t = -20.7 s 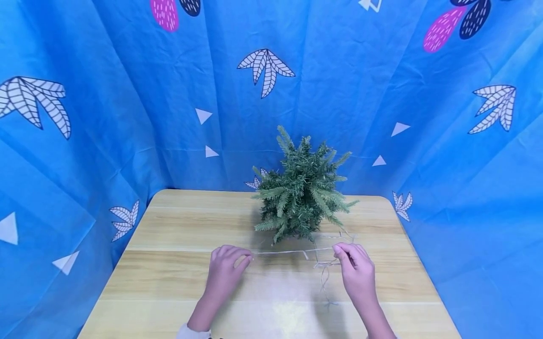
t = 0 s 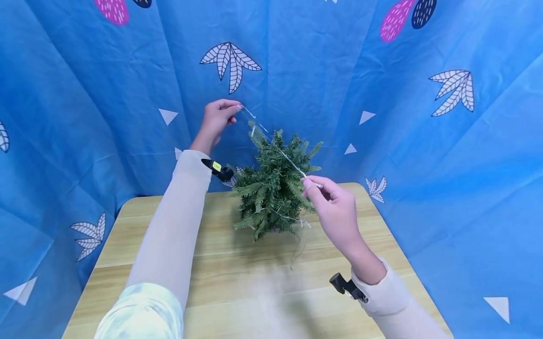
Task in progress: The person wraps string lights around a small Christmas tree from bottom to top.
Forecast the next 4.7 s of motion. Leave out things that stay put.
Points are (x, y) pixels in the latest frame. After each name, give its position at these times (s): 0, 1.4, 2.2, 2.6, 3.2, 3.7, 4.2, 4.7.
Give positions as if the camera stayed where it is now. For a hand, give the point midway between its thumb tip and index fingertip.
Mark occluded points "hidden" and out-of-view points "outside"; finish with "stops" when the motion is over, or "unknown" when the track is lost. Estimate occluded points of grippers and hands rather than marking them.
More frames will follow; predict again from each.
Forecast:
white string lights: (287, 158) (268, 212) (268, 210) (270, 208) (268, 210) (270, 210) stops
left hand: (236, 104) (215, 152) (224, 171) (225, 172) (222, 173) (223, 176) (220, 178) (250, 197)
right hand: (300, 183) (275, 233) (299, 245) (311, 236) (302, 250) (306, 246) (316, 247) (314, 246)

